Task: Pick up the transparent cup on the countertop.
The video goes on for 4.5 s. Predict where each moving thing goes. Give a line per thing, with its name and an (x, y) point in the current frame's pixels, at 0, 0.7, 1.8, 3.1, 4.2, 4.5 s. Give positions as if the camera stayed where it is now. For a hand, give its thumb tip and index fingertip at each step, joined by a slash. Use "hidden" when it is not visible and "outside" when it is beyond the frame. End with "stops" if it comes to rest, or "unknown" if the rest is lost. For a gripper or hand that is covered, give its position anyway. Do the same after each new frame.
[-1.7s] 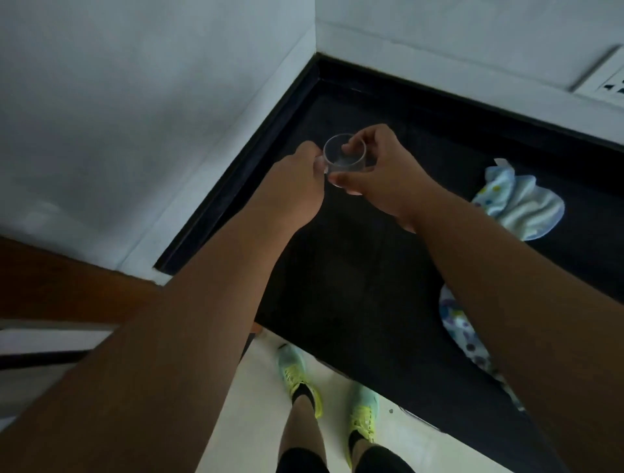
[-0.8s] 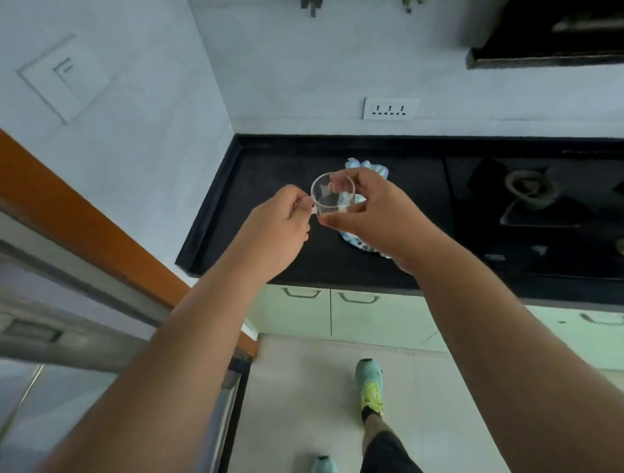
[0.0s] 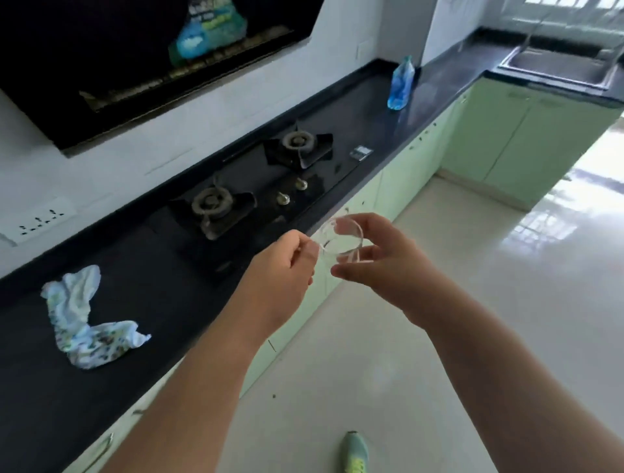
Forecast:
small transparent cup with handle: (341, 242) (553, 315) outside (553, 29) (426, 45) (417, 57)
left hand: (313, 241)/(315, 261) (507, 285)/(499, 304) outside (535, 37)/(535, 45) (420, 55)/(411, 49) (411, 79)/(387, 68)
right hand: (335, 275)/(337, 230) (514, 333)/(555, 292) outside (540, 55)/(540, 35) (424, 59)/(418, 51) (416, 69)/(410, 62)

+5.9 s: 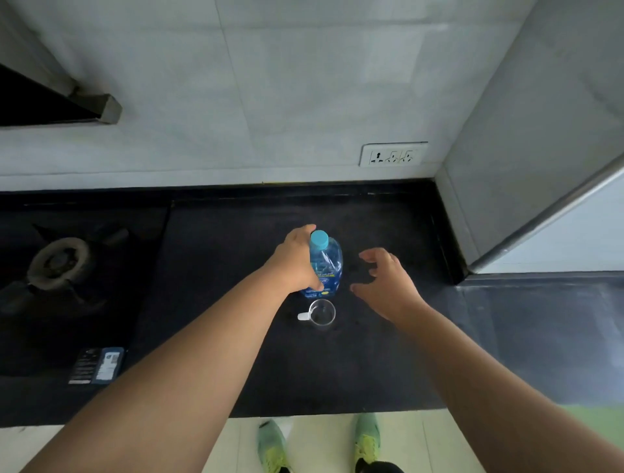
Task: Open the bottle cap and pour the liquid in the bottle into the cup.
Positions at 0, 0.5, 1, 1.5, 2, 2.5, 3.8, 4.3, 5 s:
blue-labelled plastic bottle: (324, 265) (343, 239) (374, 218) (369, 235) (367, 250) (376, 211) (306, 217) (307, 225) (317, 232)
light blue bottle cap: (319, 239) (356, 212) (411, 88) (442, 52) hidden hidden (471, 92) (419, 143) (394, 191)
left hand: (322, 289)/(313, 230) (337, 263)/(352, 224) (405, 114)/(436, 67) (438, 68)/(482, 16) (447, 35)/outside (450, 259)/(398, 84) (342, 267)/(321, 115) (333, 257)/(307, 146) (319, 263)/(311, 179)
right hand: (353, 288)/(362, 254) (336, 269)/(353, 202) (379, 253)/(396, 154) (352, 280)/(391, 161) (368, 296)/(385, 163) (499, 134)/(435, 84) (412, 111)/(431, 118) (398, 170)/(390, 102) (399, 215)/(380, 184)

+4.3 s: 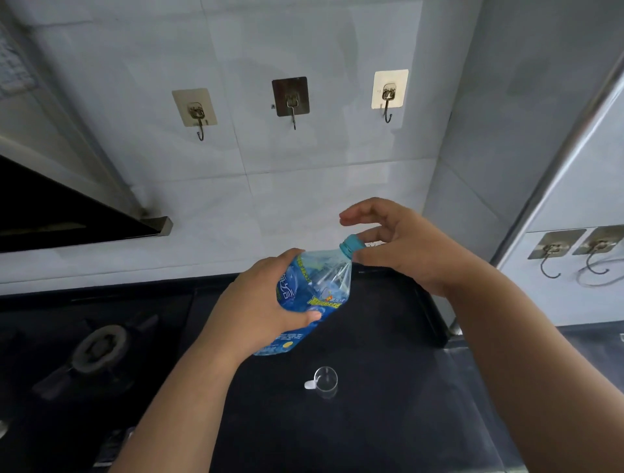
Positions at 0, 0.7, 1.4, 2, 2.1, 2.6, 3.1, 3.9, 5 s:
small transparent cup with handle: (326, 382) (326, 382) (326, 382) (326, 382) (326, 382) (326, 382) (327, 382) (316, 248) (297, 219)
blue-labelled plastic bottle: (305, 295) (315, 301) (318, 308) (345, 317) (349, 316) (370, 316) (371, 329) (384, 215) (414, 152)
light blue bottle cap: (353, 247) (353, 270) (369, 337) (375, 361) stops
left hand: (321, 313)/(302, 247) (316, 324)/(306, 265) (321, 326)/(307, 287) (345, 335)/(333, 291) (350, 334)/(338, 288) (310, 358)/(309, 331) (314, 390)/(311, 393) (292, 247)/(281, 282) (258, 218)/(249, 267)
right hand: (351, 258)/(341, 226) (363, 284)/(347, 266) (365, 346)/(367, 330) (365, 349)/(364, 309) (358, 346)/(361, 297) (364, 339)/(379, 297) (365, 352)/(380, 309) (372, 251)/(404, 180) (430, 190)/(412, 100)

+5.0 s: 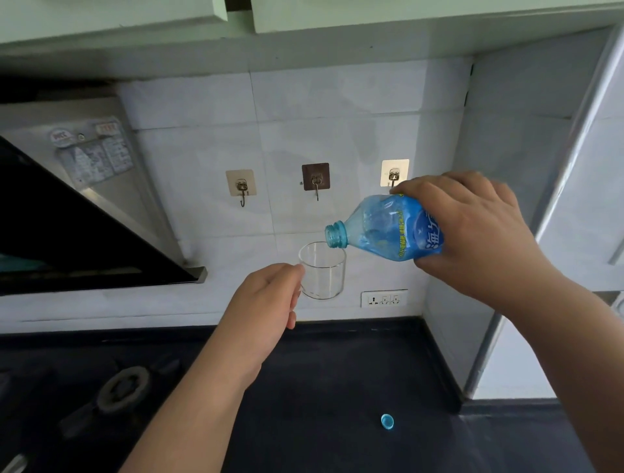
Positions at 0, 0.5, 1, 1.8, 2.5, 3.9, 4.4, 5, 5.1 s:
small transparent cup with handle: (322, 270) (316, 272) (313, 276) (314, 275) (321, 289) (314, 418) stops
blue-labelled plastic bottle: (405, 227) (410, 222) (410, 220) (409, 218) (388, 265) (354, 431) stops
left hand: (295, 268)/(286, 303) (292, 271)/(286, 304) (290, 277)/(285, 310) (291, 276)/(285, 307) (298, 290)/(292, 319) (299, 427)/(309, 437) (302, 426)/(310, 437) (304, 443)/(300, 413) (320, 445)/(323, 396)
right hand: (419, 254)/(401, 194) (416, 239)/(396, 192) (412, 237)/(392, 192) (414, 233)/(393, 190) (376, 288)/(396, 233) (356, 450)/(364, 405) (356, 452)/(364, 406) (399, 428)/(385, 406) (393, 429)/(385, 409)

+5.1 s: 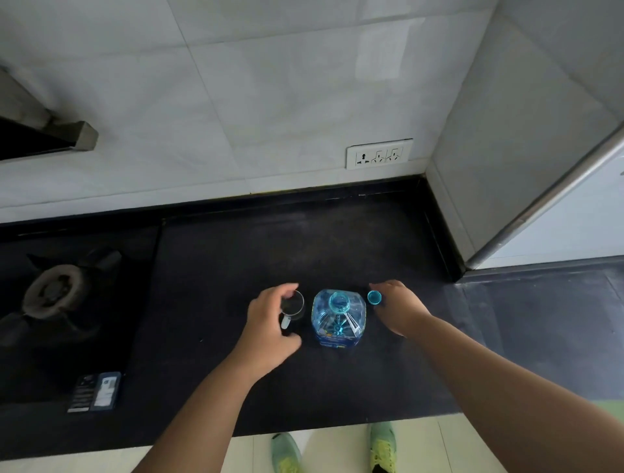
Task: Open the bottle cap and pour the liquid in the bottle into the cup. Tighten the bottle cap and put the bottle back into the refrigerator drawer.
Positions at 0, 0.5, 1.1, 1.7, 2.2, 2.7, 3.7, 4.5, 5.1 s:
blue-labelled plastic bottle: (338, 318) (339, 321) (321, 257) (250, 260) (214, 313) (210, 282) (223, 278) (221, 249) (216, 226)
light blue bottle cap: (374, 297) (384, 286) (467, 168) (403, 192) hidden hidden hidden (320, 55) (210, 143)
left hand: (296, 339)/(297, 288) (349, 350)/(330, 295) (353, 311)/(314, 179) (274, 404)/(201, 175) (236, 446)/(178, 191) (236, 380)/(140, 140) (242, 375)/(175, 140) (242, 320)/(154, 116) (223, 284)/(141, 158)
right hand: (381, 305)/(371, 284) (378, 297)/(384, 280) (447, 208)/(453, 153) (419, 215)/(372, 123) unknown

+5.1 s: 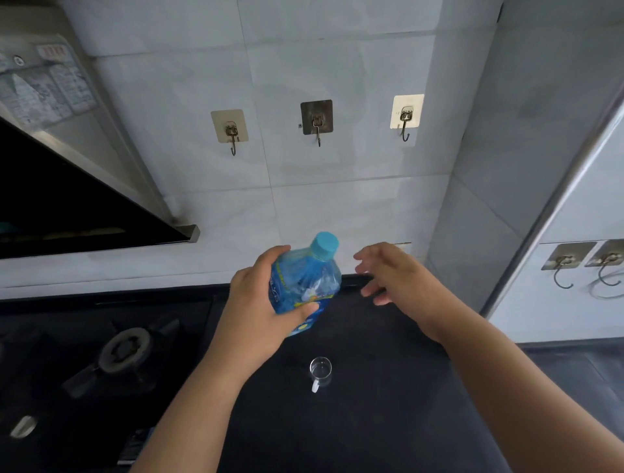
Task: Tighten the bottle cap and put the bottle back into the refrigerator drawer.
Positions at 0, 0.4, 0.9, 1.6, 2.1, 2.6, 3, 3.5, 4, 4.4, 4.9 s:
blue-labelled plastic bottle: (303, 286) (313, 285) (298, 298) outside hidden hidden hidden hidden hidden hidden hidden
light blue bottle cap: (325, 245) (295, 218) (289, 233) outside hidden hidden hidden hidden hidden hidden hidden
left hand: (316, 310)/(291, 249) (310, 301)/(296, 240) (292, 326)/(280, 270) outside unknown
right hand: (367, 263)/(355, 260) (335, 348)/(322, 300) (318, 361)/(302, 312) outside unknown

